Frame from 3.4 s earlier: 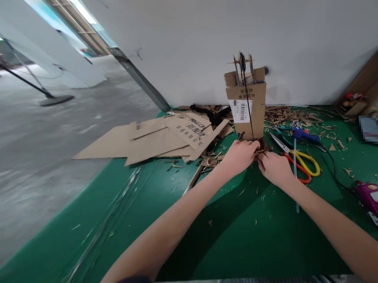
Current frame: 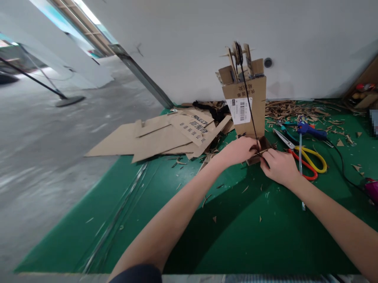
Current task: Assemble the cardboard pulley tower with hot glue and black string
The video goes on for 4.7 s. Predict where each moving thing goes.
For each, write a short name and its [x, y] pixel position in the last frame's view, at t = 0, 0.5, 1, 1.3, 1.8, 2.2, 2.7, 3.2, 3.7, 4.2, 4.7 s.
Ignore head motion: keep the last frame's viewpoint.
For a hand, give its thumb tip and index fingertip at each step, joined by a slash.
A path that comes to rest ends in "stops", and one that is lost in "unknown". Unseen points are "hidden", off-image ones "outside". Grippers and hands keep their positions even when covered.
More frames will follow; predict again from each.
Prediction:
left hand: [254, 150]/[260, 153] [252, 150]/[259, 149] [252, 148]/[254, 151] [253, 147]/[256, 149] [254, 150]/[255, 152] [253, 147]/[259, 150] [255, 149]/[260, 152] [257, 148]/[254, 153] [257, 146]/[253, 154] [260, 144]/[253, 152] [258, 143]/[254, 152]
right hand: [263, 159]/[265, 161] [267, 154]/[264, 154] [264, 153]/[262, 153] [266, 153]/[262, 151] [264, 150]/[260, 149] [265, 149]/[261, 148] [262, 149]/[261, 144] [258, 152]/[261, 153] [261, 152]/[260, 153] [266, 155]/[264, 155] [270, 154]/[259, 155]

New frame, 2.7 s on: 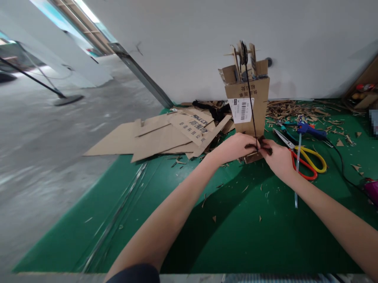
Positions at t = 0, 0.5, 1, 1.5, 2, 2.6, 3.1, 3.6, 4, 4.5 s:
left hand: [255, 148]/[260, 152] [258, 148]/[255, 153] [257, 146]/[253, 154] [260, 144]/[253, 152] [259, 142]/[254, 151] [254, 140]/[251, 149] [256, 140]/[253, 147] [253, 147]/[250, 149] [265, 156]/[251, 165] [257, 157]/[248, 163]
right hand: [262, 149]/[261, 143] [258, 151]/[261, 153] [261, 152]/[260, 152] [266, 155]/[264, 154] [270, 153]/[259, 155] [279, 174]/[268, 164] [277, 174]/[266, 165] [265, 167]/[259, 164] [264, 174]/[249, 169] [308, 147]/[301, 151]

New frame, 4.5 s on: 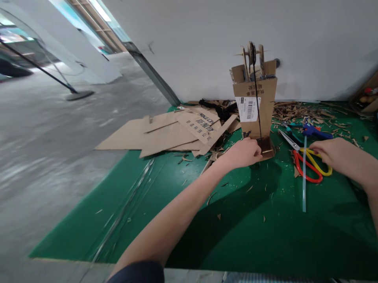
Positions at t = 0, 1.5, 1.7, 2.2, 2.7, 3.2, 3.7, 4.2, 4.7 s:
left hand: [262, 157]/[253, 163] [255, 150]/[259, 152] [255, 151]/[258, 153] [255, 154]/[260, 158] [255, 153]/[255, 158] [256, 157]/[254, 160] [257, 157]/[257, 160] [258, 156]/[258, 160] [259, 155]/[259, 158]
right hand: [315, 149]/[307, 153] [265, 161]/[264, 162] [265, 159]/[266, 161] [266, 158]/[269, 162] [267, 157]/[270, 161] [270, 158]/[269, 160] [263, 164]/[267, 167] [265, 158]/[264, 158] [261, 165]/[259, 166]

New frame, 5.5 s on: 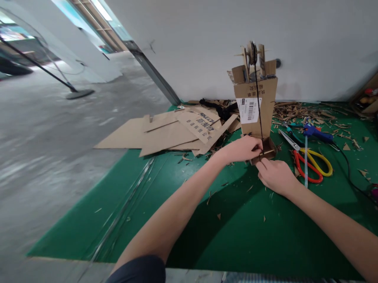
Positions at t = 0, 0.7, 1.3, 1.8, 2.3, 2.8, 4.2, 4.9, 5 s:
left hand: [260, 151]/[260, 154] [258, 153]/[260, 154] [257, 157]/[259, 156] [256, 157]/[256, 158] [261, 159]/[258, 158] [257, 152]/[256, 151] [257, 149]/[262, 155] [254, 153]/[252, 158] [258, 155]/[252, 158]
right hand: [263, 169]/[261, 169] [272, 159]/[274, 162] [288, 169]/[281, 166] [283, 185]/[267, 176] [279, 180]/[268, 175] [276, 169]/[274, 168] [270, 147]/[270, 149] [264, 154]/[266, 156] [267, 153]/[266, 156]

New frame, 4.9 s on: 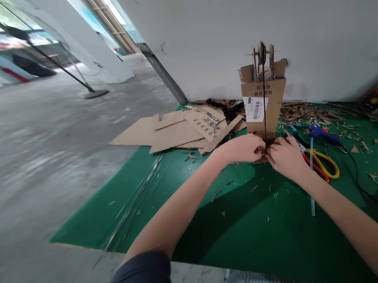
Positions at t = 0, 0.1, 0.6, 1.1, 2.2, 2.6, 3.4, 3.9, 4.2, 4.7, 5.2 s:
left hand: [259, 153]/[257, 158] [263, 155]/[257, 157] [264, 154]/[259, 155] [270, 157]/[266, 143] [272, 157]/[268, 141] [270, 158]/[272, 145] [267, 157]/[273, 149] [267, 154]/[272, 155] [267, 153]/[270, 155] [269, 151]/[273, 153] [270, 151]/[270, 155]
right hand: [269, 153]/[270, 156] [272, 153]/[271, 156] [274, 152]/[270, 154] [276, 149]/[270, 139] [275, 148]/[273, 143] [276, 159]/[280, 162] [274, 160]/[276, 163] [277, 167]/[279, 169] [273, 168]/[278, 164] [267, 179]/[267, 179] [262, 188]/[264, 189]

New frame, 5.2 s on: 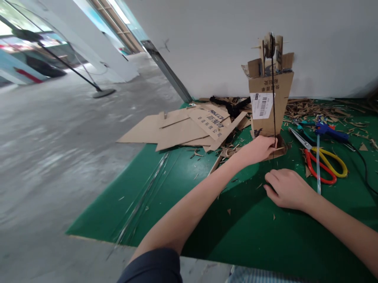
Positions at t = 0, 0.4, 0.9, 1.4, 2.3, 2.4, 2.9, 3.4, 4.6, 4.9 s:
left hand: [275, 148]/[274, 152] [265, 149]/[273, 148] [266, 157]/[265, 160] [269, 159]/[266, 160] [267, 147]/[272, 146] [267, 147]/[273, 149] [269, 150]/[269, 155] [271, 158]/[268, 158] [276, 154]/[271, 154] [276, 154]/[272, 154]
right hand: [267, 186]/[269, 186] [279, 168]/[280, 159] [277, 168]/[275, 169] [284, 158]/[283, 159] [282, 141]/[279, 143] [283, 141]/[279, 138] [280, 142]/[277, 145] [282, 161]/[283, 162] [282, 144]/[280, 143] [288, 146]/[286, 149]

